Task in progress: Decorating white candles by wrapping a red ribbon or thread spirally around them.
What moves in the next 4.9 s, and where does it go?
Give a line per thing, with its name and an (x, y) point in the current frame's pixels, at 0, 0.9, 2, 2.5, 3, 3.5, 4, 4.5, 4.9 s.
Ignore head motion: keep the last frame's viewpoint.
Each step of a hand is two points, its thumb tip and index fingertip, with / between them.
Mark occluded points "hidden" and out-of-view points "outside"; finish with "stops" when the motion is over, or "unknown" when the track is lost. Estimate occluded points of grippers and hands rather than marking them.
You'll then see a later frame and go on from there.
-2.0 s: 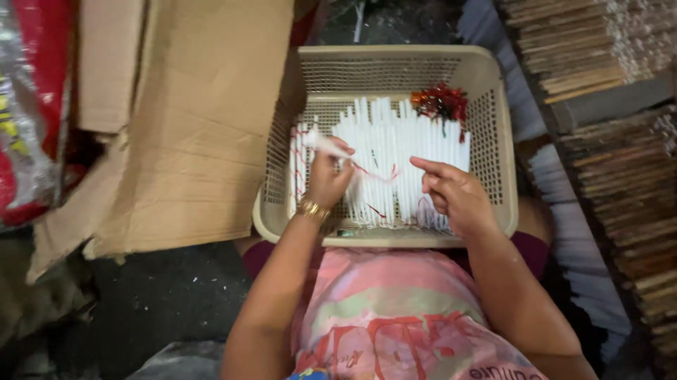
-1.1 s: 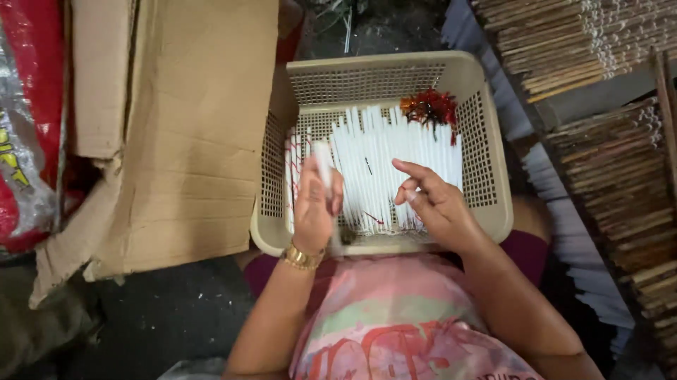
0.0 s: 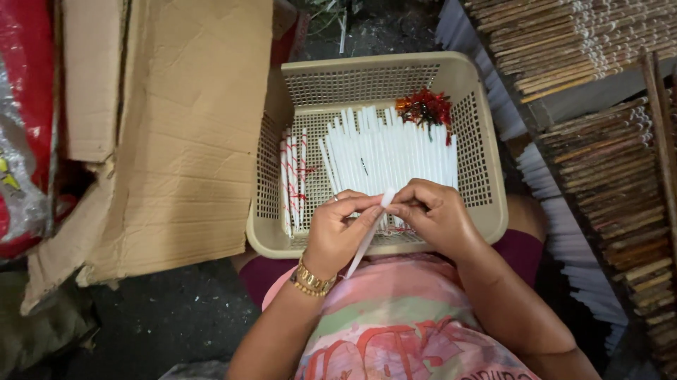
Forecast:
white taper candle: (370, 230) (353, 238) (311, 214) (319, 166) (293, 143) (298, 175) (303, 206) (301, 219) (323, 148)
thin red ribbon: (387, 205) (388, 194) (332, 193) (342, 156) (328, 141) (304, 173) (296, 217) (303, 227) (355, 197)
left hand: (377, 210)/(381, 198) (377, 210)/(382, 185) (309, 159)/(319, 145) (345, 182)/(342, 162) (355, 195)/(346, 160) (366, 208)/(345, 169) (359, 214)/(342, 187) (367, 217)/(361, 201) (338, 194)/(336, 178)
right hand: (390, 209)/(396, 207) (400, 197)/(401, 196) (357, 211)/(355, 217) (365, 198)/(365, 201) (369, 198)/(370, 200) (379, 197)/(385, 196) (372, 210)/(372, 201) (376, 210)/(376, 206) (384, 194)/(386, 191)

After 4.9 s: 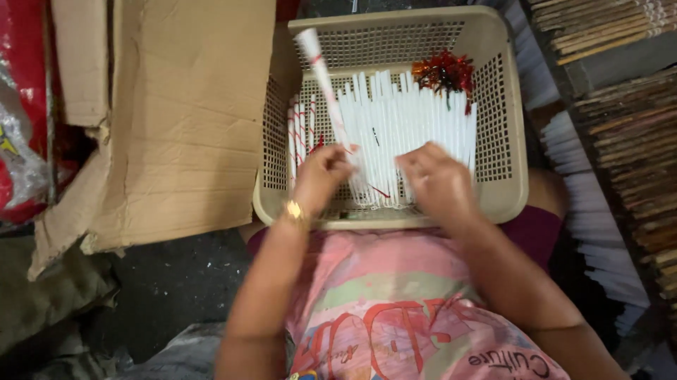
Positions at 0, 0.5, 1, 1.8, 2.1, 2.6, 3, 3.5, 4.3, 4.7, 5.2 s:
white taper candle: (334, 114) (325, 134) stops
white taper candle: hidden hidden hidden (351, 122) (381, 165) (392, 175) (393, 195) (392, 198) (376, 203) (376, 202) (366, 186)
thin red ribbon: (368, 171) (431, 137) (423, 142) (411, 150) (404, 159) (410, 163) (407, 166) (405, 174) (402, 160) (402, 155) (387, 155)
left hand: (350, 168)/(348, 150) (303, 156)/(303, 157) (341, 153)/(332, 146) (352, 143)/(344, 132) (381, 168)/(379, 142) (402, 178)/(403, 145) (399, 177)/(402, 154) (397, 180)/(399, 161) (385, 171)/(392, 143) (380, 166)/(393, 147) (366, 146)/(381, 135)
right hand: (399, 168)/(402, 165) (420, 159)/(429, 152) (422, 166)/(404, 153) (420, 158)/(405, 144) (415, 163)/(404, 138) (415, 163)/(418, 121) (409, 166)/(416, 162) (408, 171)/(413, 165) (416, 165)/(418, 168) (420, 158)/(420, 160) (401, 160)/(399, 167)

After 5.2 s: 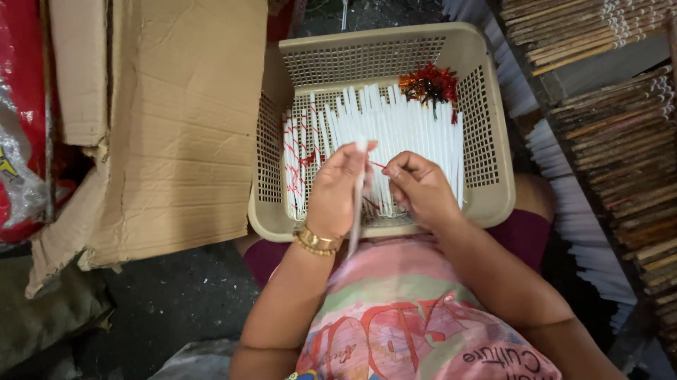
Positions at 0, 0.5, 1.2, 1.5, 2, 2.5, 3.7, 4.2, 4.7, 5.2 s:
white taper candle: (358, 195) (346, 186) (372, 179) (368, 168) (278, 185) (279, 182) (283, 178) (291, 176) (325, 188) (353, 198)
thin red ribbon: (377, 165) (318, 143) hidden hidden hidden hidden hidden hidden hidden hidden
thin red ribbon: (308, 159) (308, 159) (308, 159) (308, 159) (312, 157) (314, 155) (381, 168) (396, 156) (398, 128) (398, 128)
left hand: (356, 157)/(370, 146) (294, 136)/(322, 115) (221, 196)/(254, 209) (331, 241)/(298, 186) (303, 157)/(304, 157) (303, 160)/(299, 165) (301, 157)/(305, 153) (317, 159)/(319, 155) (356, 181)/(361, 176) (380, 200)/(380, 181)
right hand: (391, 170)/(389, 176) (364, 195)/(361, 199) (414, 180)/(415, 180) (408, 176)/(407, 177) (541, 185)/(557, 190) (490, 202)/(506, 195) (443, 176)/(442, 178) (481, 162)/(482, 154) (386, 181)/(376, 188) (402, 200)/(400, 202)

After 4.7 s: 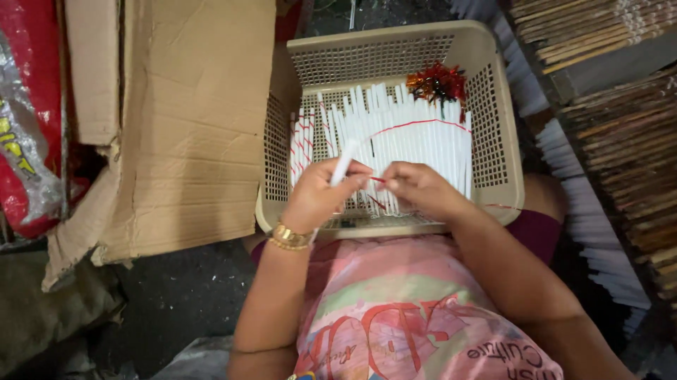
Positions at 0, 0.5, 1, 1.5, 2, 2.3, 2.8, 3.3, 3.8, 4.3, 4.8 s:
white taper candle: (333, 185) (361, 196) (313, 195) (355, 205) (289, 175) (271, 174) (366, 177) (358, 190) (373, 189) (379, 198) (375, 211)
thin red ribbon: (407, 127) (407, 127) (417, 178) (438, 182) (391, 161) (379, 162) (450, 161) (451, 151) (422, 150) (428, 173) (420, 169)
left hand: (364, 178)/(369, 174) (388, 198)/(389, 179) (348, 180)/(346, 181) (393, 198)/(398, 193) (297, 141)/(302, 132) (274, 140)/(278, 132) (391, 178)/(391, 170) (380, 177)/(386, 168) (376, 177)/(383, 155) (387, 188)/(390, 164) (381, 186)/(388, 176)
right hand: (394, 179)/(384, 186) (410, 198)/(408, 201) (459, 164)/(459, 169) (461, 166)/(469, 167) (463, 164)/(468, 168) (464, 171)/(474, 174) (401, 162)/(385, 155) (394, 179)/(398, 173) (406, 191)/(407, 189) (400, 178)/(406, 174) (400, 185)/(404, 182)

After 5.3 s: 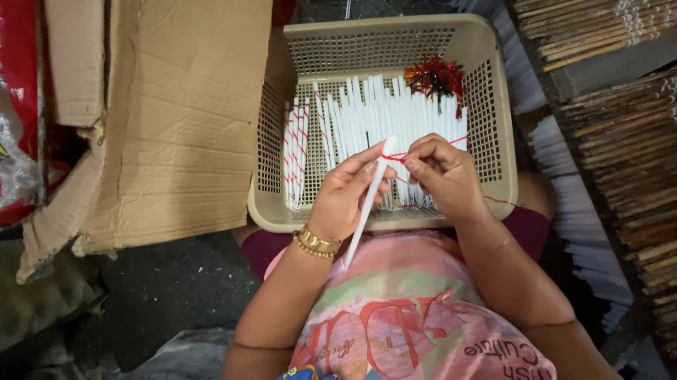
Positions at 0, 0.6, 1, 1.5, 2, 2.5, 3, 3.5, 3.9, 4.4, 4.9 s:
white taper candle: (369, 201) (366, 208) (356, 171) (363, 150) (355, 116) (323, 103) (287, 150) (315, 230) (337, 234) (306, 143) hidden
thin red ribbon: (402, 159) (407, 148) (404, 139) (371, 160) (378, 140) (384, 151) (400, 141) (407, 148) (403, 139) (406, 150) (414, 136)
left hand: (376, 171)/(386, 150) (381, 174)/(389, 150) (341, 133)/(357, 118) (357, 146)/(355, 133) (361, 162)/(361, 135) (370, 174)/(366, 139) (371, 187)/(364, 155) (378, 194)/(379, 177) (380, 197)/(387, 185) (360, 182)/(360, 168) (323, 160)/(322, 160)
right hand: (409, 165)/(410, 165) (404, 167)/(404, 167) (385, 172)/(383, 177) (382, 170)/(381, 174) (380, 175)/(380, 180) (387, 173)/(385, 177) (393, 179)/(395, 176) (388, 186)/(387, 178) (396, 190)/(399, 186) (384, 188)/(387, 184) (429, 170)/(435, 166)

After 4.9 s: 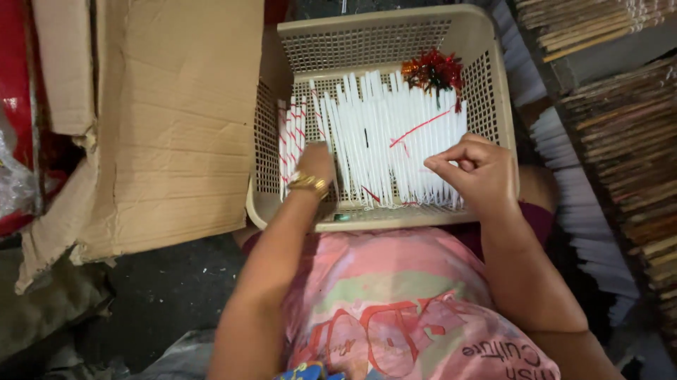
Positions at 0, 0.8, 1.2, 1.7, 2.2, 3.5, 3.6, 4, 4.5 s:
white taper candle: hidden (348, 140) (382, 173) (399, 173) (390, 194) (377, 203) (373, 202) (357, 176) (359, 141)
thin red ribbon: (416, 129) (428, 164) (410, 136) (411, 134) (411, 131) (403, 148) (399, 148) (424, 149) (408, 149)
left hand: (324, 154)/(323, 155) (346, 155)/(352, 133) (393, 168)/(394, 133) (400, 176)/(407, 154) (397, 174)/(400, 156) (389, 169)/(399, 147) (386, 167)/(394, 149) (328, 122)/(350, 101) (355, 136)/(358, 117)
right hand: (431, 164)/(437, 160) (441, 153)/(424, 132) (423, 165)/(421, 129) (413, 171)/(418, 128) (409, 168)/(415, 167) (415, 162)/(413, 163) (410, 162)/(408, 165) (375, 181)/(373, 187) (382, 172)/(381, 175)

